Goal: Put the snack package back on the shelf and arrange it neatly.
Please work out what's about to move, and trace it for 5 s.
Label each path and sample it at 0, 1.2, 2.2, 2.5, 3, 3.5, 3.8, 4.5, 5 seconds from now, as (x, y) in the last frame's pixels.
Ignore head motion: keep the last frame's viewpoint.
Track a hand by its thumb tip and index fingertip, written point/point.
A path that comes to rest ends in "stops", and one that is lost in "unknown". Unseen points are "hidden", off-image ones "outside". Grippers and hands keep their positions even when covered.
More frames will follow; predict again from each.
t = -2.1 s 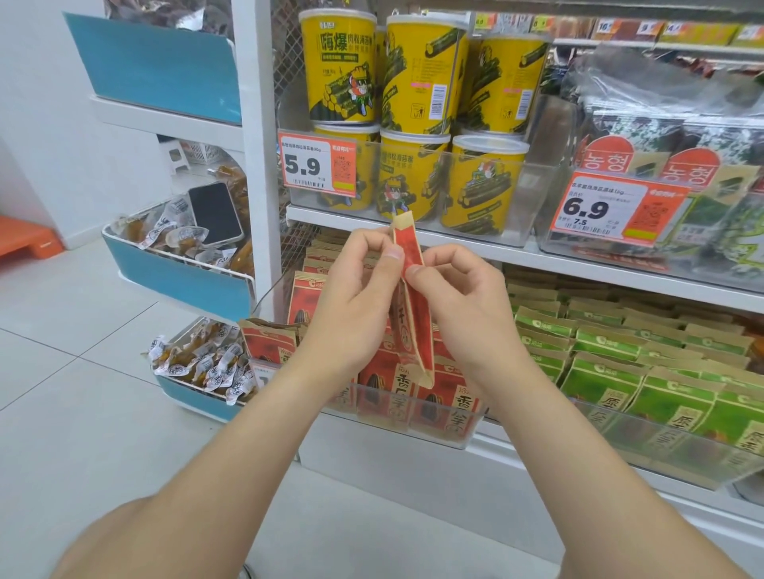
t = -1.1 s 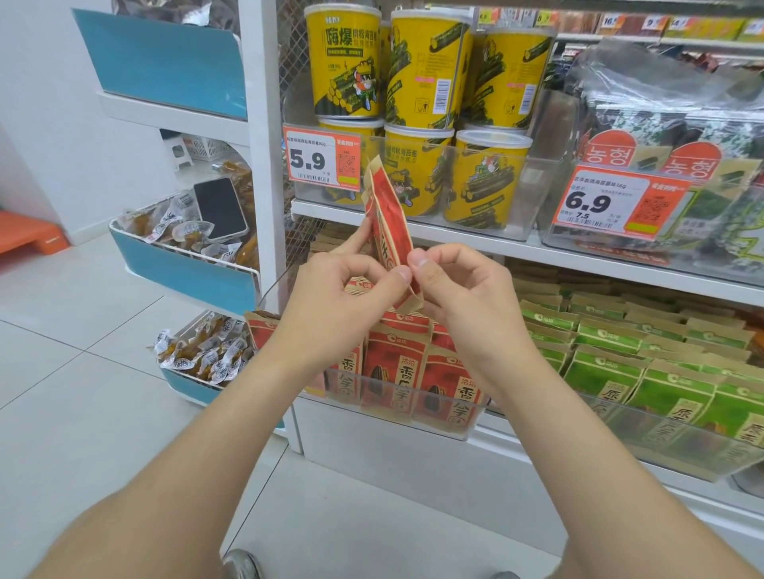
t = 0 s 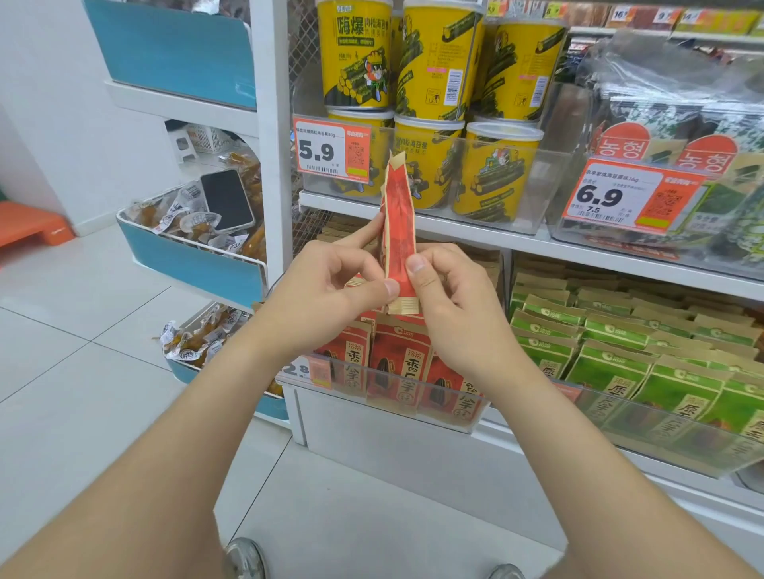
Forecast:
red sunflower seed packet: (399, 232) (405, 272) (414, 316) (420, 312) (413, 316) (412, 316) (409, 314) (403, 273) (402, 202)
left hand: (395, 290)/(388, 307) (370, 242)/(395, 251) (397, 255)/(396, 277) (406, 260)/(405, 272) (403, 292)/(394, 278) (432, 282)/(399, 261) (417, 264)/(400, 278) (393, 232)/(395, 264) (406, 255)/(402, 272)
right hand: (411, 258)/(394, 277) (398, 276)/(415, 247) (431, 253)/(428, 288) (446, 245)/(432, 280) (429, 248)/(412, 255) (428, 255)/(404, 258) (427, 257)/(412, 262) (407, 277)/(402, 263) (422, 251)/(417, 269)

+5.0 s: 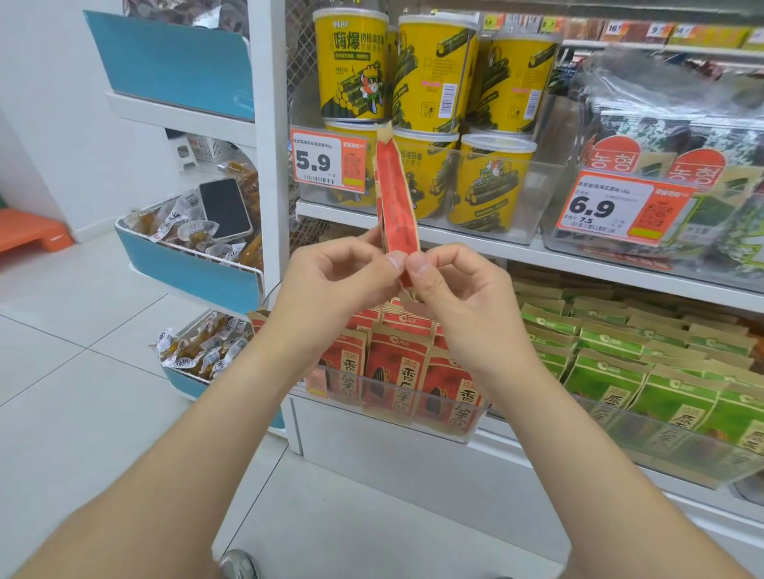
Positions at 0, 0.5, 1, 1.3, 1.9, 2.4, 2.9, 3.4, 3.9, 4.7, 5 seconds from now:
red sunflower seed packet: (396, 212) (410, 223) (409, 225) (412, 228) (402, 293) (428, 282) (429, 273) (382, 244) (300, 281) (307, 292) (299, 293)
left hand: (400, 265)/(396, 281) (395, 278)/(403, 293) (392, 277)/(391, 288) (395, 277)/(394, 288) (383, 268)/(416, 270) (385, 280)/(400, 306) (389, 344)/(394, 283) (304, 287)/(314, 250) (265, 322)/(293, 320) (271, 323)/(288, 314) (276, 322)/(313, 309)
right hand: (416, 261)/(411, 279) (421, 262)/(422, 286) (416, 277)/(418, 294) (415, 276)/(413, 291) (417, 267)/(449, 235) (464, 248)/(466, 252) (469, 240)/(475, 250) (410, 241)/(441, 225) (317, 273)/(313, 267) (330, 262)/(318, 252) (321, 280)/(310, 280)

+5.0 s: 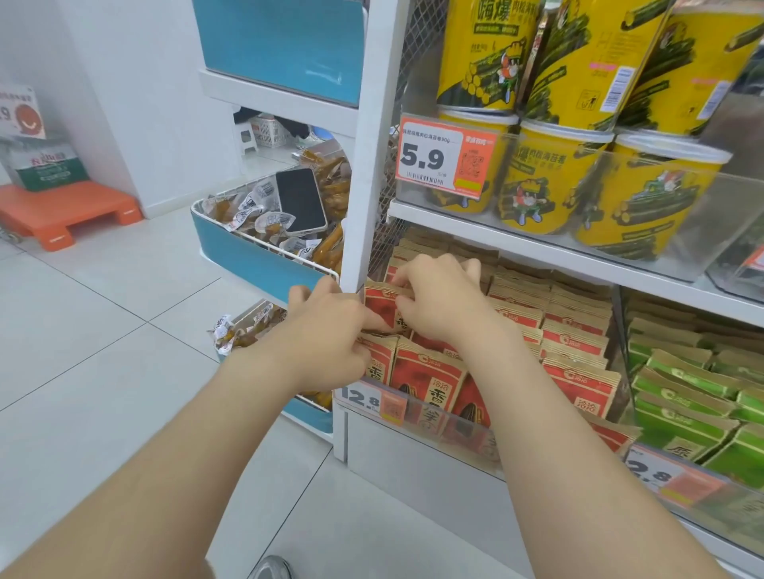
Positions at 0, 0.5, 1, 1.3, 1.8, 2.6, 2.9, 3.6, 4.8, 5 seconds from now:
red sunflower seed packet: (382, 306) (399, 312) hidden hidden hidden hidden hidden hidden hidden hidden
red sunflower seed packet: hidden (415, 267) (540, 309) (561, 339) (565, 362) (527, 349) (534, 297) (591, 272) (579, 318) (561, 324)
left hand: (358, 337)/(398, 326) (369, 344)/(391, 337) (497, 259)/(500, 246) (549, 289)/(558, 282) (576, 272)/(560, 292) (523, 263)/(530, 303) (523, 242)/(535, 265) (561, 337)/(553, 344) (552, 300)/(592, 310) (528, 270)/(565, 288)
right hand: (408, 292)/(393, 291) (448, 258)/(434, 251) (600, 245)/(624, 224) (617, 271)/(597, 268) (595, 293)/(582, 314) (549, 310)/(544, 320) (537, 325)/(554, 324) (611, 294)/(583, 341) (510, 366)/(620, 243) (519, 349)/(650, 224)

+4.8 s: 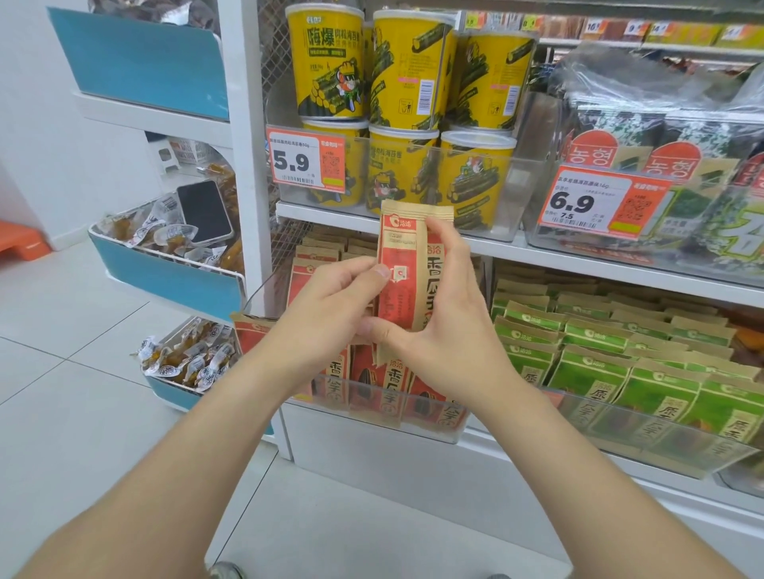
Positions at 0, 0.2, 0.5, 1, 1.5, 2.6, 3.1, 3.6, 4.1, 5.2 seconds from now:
red sunflower seed packet: (407, 277) (390, 283) (381, 314) (392, 332) (402, 336) (415, 320) (377, 299) (414, 240) (416, 232) (398, 244)
left hand: (385, 265)/(420, 270) (363, 244)/(399, 256) (368, 263)/(367, 232) (394, 270)/(380, 234) (387, 273)/(389, 234) (391, 263)/(398, 275) (354, 241)/(379, 264) (400, 295)/(394, 269) (389, 284)/(383, 253) (381, 288)/(386, 251)
right hand: (356, 322)/(429, 215) (358, 306)/(430, 197) (402, 282)/(407, 272) (416, 268)/(407, 289) (414, 270)/(410, 284) (410, 268)/(403, 271) (380, 291)/(390, 278) (409, 267)/(432, 274) (408, 276)/(419, 274) (386, 306)/(419, 259)

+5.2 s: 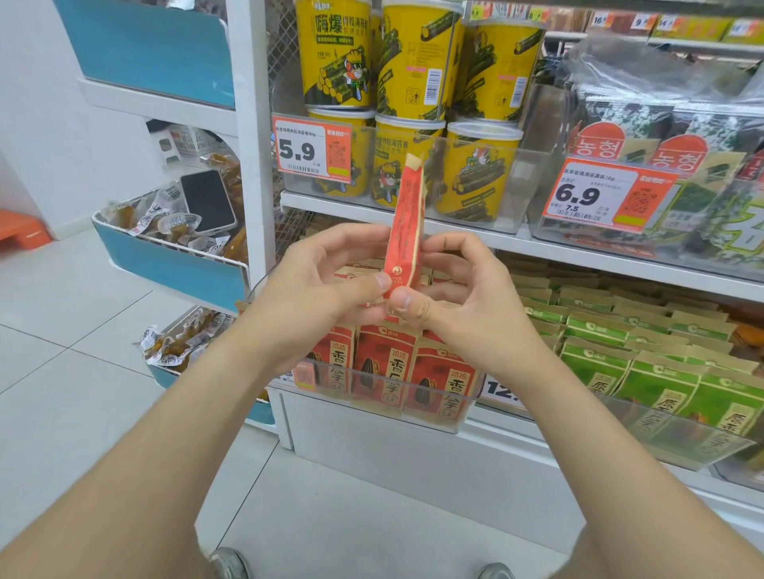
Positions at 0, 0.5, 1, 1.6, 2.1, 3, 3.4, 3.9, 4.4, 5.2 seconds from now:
red sunflower seed packet: (405, 234) (405, 256) (427, 239) (395, 266) (359, 275) (294, 253) (278, 270) (296, 270) (292, 278) hidden
left hand: (386, 277)/(392, 241) (373, 254)/(397, 257) (374, 255)/(372, 226) (356, 252)/(366, 234) (332, 247)/(340, 242) (266, 314)/(280, 305) (269, 298)/(279, 296) (273, 327)/(299, 282) (284, 332)/(292, 312) (331, 247)/(342, 236)
right hand: (392, 294)/(424, 249) (390, 276)/(456, 206) (401, 262)/(450, 223) (416, 244)/(428, 246) (377, 244)/(380, 239) (307, 243)/(310, 246) (284, 252)/(285, 264) (318, 260)/(302, 269) (315, 270)/(305, 269) (419, 207)/(424, 201)

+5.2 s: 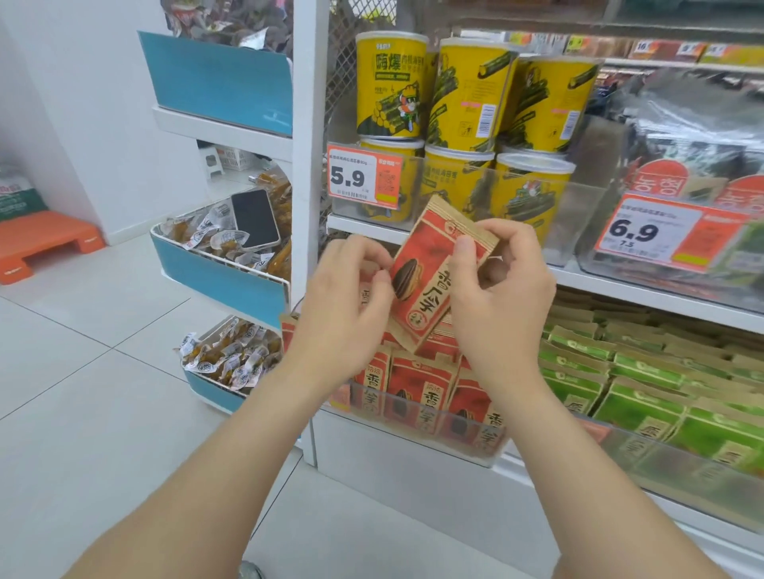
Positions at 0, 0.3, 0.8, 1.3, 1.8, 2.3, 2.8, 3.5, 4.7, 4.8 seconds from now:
red sunflower seed packet: (432, 272) (474, 291) (479, 318) (490, 320) (463, 281) (505, 249) (482, 261) (465, 276) (465, 366) (466, 367)
left hand: (378, 273)/(390, 263) (463, 283)/(473, 259) (490, 263)/(480, 268) (487, 270)/(500, 291) (443, 239)/(457, 252) (495, 289)/(494, 247) (468, 321)/(478, 258) (461, 290)/(454, 279) (460, 298)/(448, 283) (455, 299)/(449, 295)
right hand: (469, 238)/(474, 233) (513, 254)/(504, 258) (498, 268)/(484, 273) (516, 275)/(499, 289) (467, 307)/(475, 283) (526, 263)/(516, 306) (497, 280)/(494, 321) (434, 346)/(460, 356) (486, 297)/(489, 327) (486, 296)/(490, 326)

